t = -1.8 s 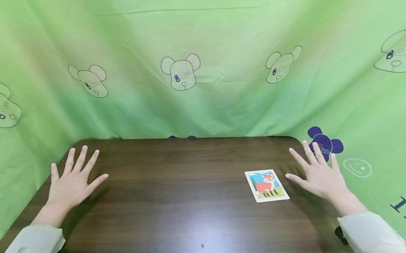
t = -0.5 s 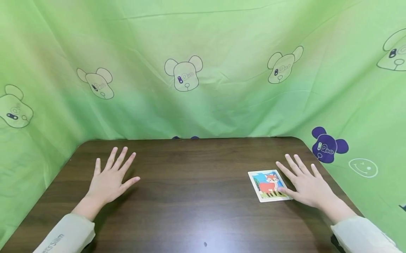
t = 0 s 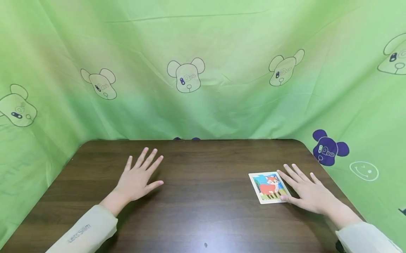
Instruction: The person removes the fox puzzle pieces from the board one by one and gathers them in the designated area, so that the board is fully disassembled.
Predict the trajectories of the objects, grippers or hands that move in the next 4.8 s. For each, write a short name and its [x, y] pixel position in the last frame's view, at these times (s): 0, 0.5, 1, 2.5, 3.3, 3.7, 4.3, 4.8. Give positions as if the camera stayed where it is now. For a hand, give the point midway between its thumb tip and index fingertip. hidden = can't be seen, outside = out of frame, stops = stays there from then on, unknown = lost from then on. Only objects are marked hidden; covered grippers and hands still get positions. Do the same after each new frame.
wooden fox puzzle board: [271, 188] [271, 188] [271, 188] [262, 188] [256, 187] [253, 189] [248, 191] [239, 192]
blue and green corner puzzle piece: [259, 180] [259, 180] [259, 180] [251, 180] [246, 179] [243, 180] [239, 182] [231, 183]
blue puzzle piece with fox ear: [267, 179] [267, 179] [267, 179] [259, 179] [253, 179] [251, 180] [246, 182] [238, 183]
fox face corner puzzle piece: [275, 179] [275, 179] [275, 179] [265, 180] [259, 180] [256, 182] [253, 184] [245, 185]
left hand: [174, 169] [197, 176] [218, 183] [255, 186] [254, 190] [252, 191] [247, 193] [239, 194]
right hand: [289, 182] [289, 186] [289, 188] [277, 189] [269, 189] [267, 189] [265, 192] [258, 193]

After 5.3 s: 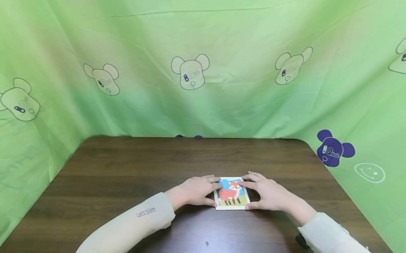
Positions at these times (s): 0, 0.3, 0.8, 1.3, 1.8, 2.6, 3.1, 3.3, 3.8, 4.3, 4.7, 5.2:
wooden fox puzzle board: [231, 193] [225, 193] [213, 194] [204, 195] [199, 195] stops
blue and green corner puzzle piece: [223, 183] [217, 183] [206, 184] [197, 185] [192, 185] stops
blue puzzle piece with fox ear: [231, 183] [225, 183] [213, 184] [205, 185] [200, 185] stops
fox face corner puzzle piece: [238, 186] [232, 185] [220, 186] [212, 187] [207, 187] hidden hidden hidden hidden hidden hidden hidden
left hand: [231, 195] [225, 194] [212, 196] [203, 197] [197, 197] [195, 190] stops
right hand: [253, 195] [247, 195] [235, 196] [226, 197] [221, 196] [209, 184] [203, 186] [203, 184] [202, 187] [200, 188] [202, 185] [200, 182]

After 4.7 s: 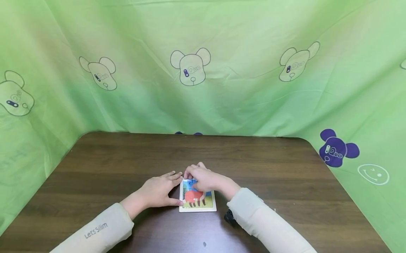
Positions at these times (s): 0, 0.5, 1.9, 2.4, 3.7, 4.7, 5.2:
blue and green corner puzzle piece: [188, 184] [188, 184] [203, 182] [213, 179] [223, 175] hidden hidden
right hand: [201, 184] [199, 181] [213, 178] [225, 175] [235, 169] [214, 175] [205, 182]

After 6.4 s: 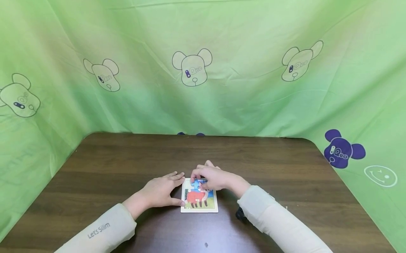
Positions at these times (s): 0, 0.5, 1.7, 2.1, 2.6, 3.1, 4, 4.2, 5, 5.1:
blue puzzle piece with fox ear: [197, 185] [197, 185] [198, 183] [201, 182] [211, 178] [222, 176] [235, 175] [237, 175] stops
right hand: [208, 186] [207, 186] [209, 181] [213, 180] [221, 176] [233, 173] [245, 172] [247, 173] stops

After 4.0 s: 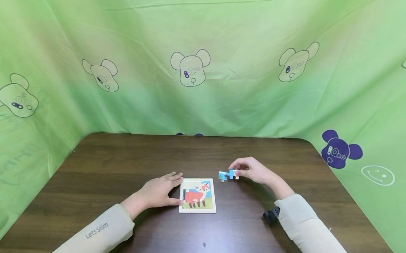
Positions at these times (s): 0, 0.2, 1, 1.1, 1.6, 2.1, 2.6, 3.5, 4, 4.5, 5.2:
right hand: [244, 172] [245, 173] [246, 173] [247, 173] [246, 171] [231, 175] [216, 183] [215, 189] [215, 188] [214, 182] [216, 181]

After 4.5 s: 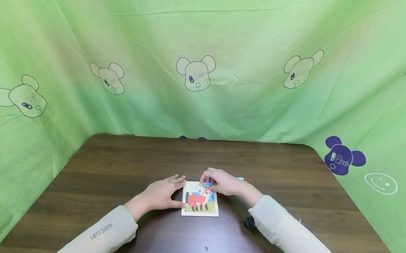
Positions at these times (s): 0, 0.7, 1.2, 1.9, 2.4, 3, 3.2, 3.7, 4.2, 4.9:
fox face corner puzzle piece: [208, 187] [209, 187] [209, 188] [218, 186] [231, 183] [247, 183] [252, 182] stops
right hand: [217, 186] [219, 185] [219, 186] [227, 184] [240, 182] [257, 182] [262, 181] [267, 180] stops

